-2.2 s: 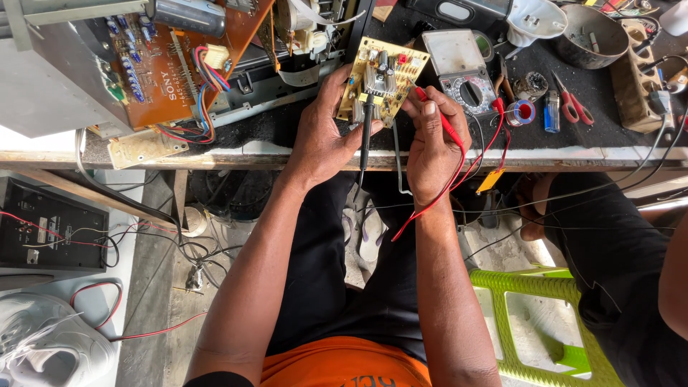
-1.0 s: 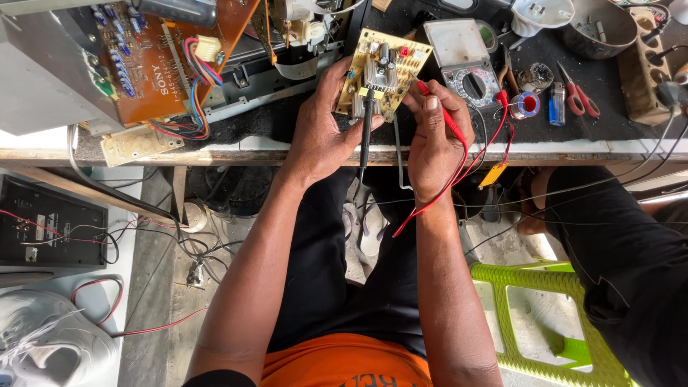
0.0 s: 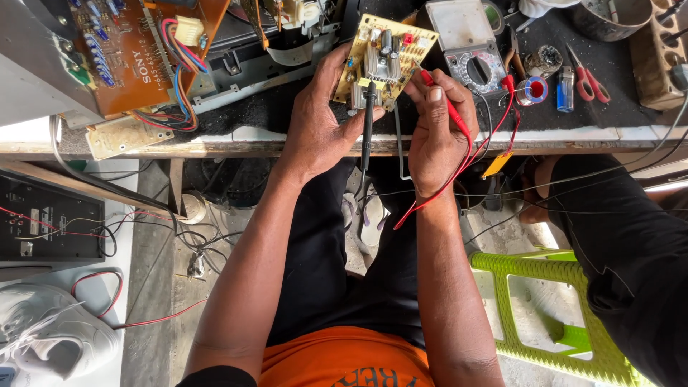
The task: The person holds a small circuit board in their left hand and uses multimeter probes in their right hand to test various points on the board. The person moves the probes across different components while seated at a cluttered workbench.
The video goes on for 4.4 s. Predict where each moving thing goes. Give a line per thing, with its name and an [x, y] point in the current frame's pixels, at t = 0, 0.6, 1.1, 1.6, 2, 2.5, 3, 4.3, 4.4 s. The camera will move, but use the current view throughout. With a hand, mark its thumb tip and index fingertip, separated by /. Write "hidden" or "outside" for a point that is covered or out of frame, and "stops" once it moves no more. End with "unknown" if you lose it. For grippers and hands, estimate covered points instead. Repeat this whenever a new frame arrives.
small cream circuit board: [383, 65] [384, 65] [378, 57] [372, 49] [376, 48] [375, 50] [370, 51] stops
red multimeter probe: [447, 103] [447, 103] [444, 97] [437, 78] [446, 79] [453, 82] [442, 77] stops
black multimeter probe: [368, 126] [369, 125] [366, 119] [363, 111] [353, 103] [350, 112] [356, 110] [361, 114] [362, 114]
left hand: [384, 111]/[357, 45] [385, 109]/[358, 46] [384, 105]/[354, 34] [391, 89]/[344, 23] [395, 93]/[354, 32] [394, 98]/[351, 38] [392, 95]/[343, 34] stops
right hand: [437, 92]/[437, 77] [436, 93]/[437, 77] [434, 82]/[432, 67] [416, 53]/[415, 42] [423, 57]/[423, 42] [434, 53]/[428, 45] [424, 53]/[420, 43] [425, 55]/[420, 51] [424, 55]/[420, 51]

